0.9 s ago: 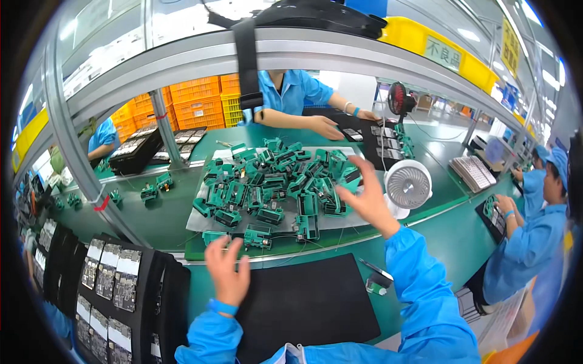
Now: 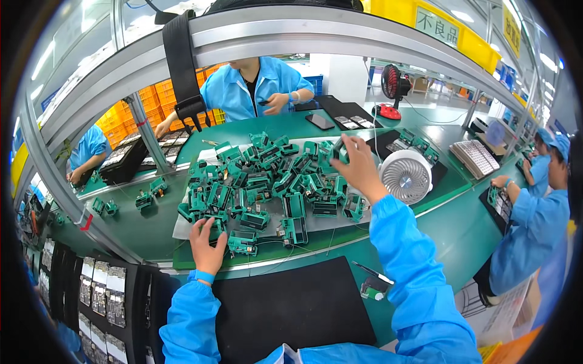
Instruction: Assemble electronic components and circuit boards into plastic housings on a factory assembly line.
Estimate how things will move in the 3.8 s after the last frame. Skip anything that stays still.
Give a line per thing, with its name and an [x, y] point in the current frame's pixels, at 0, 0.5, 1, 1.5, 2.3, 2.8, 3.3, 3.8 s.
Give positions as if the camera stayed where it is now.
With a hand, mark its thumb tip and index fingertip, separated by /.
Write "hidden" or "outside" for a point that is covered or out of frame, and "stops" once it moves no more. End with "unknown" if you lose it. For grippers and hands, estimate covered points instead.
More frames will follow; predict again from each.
green plastic housing: [340, 151] [322, 153] stops
green plastic housing: hidden hidden hidden hidden [273, 161] [349, 119] [358, 143] [333, 151]
long green plastic housing: [294, 231] [294, 231] [294, 231] [274, 221] [278, 224] stops
left hand: [222, 236]/[211, 219] [229, 243]/[220, 223] [251, 252]/[239, 226] [260, 248]/[251, 225] [255, 244]/[246, 218] [253, 242]/[249, 221] [257, 244]/[252, 221] [234, 239]/[222, 215]
right hand: [331, 169]/[338, 140] [335, 173]/[330, 159] [310, 224]/[312, 211] [288, 237]/[277, 204] [278, 161]/[277, 151] [351, 117]/[356, 116] [352, 137]/[357, 137] [332, 166]/[334, 161]

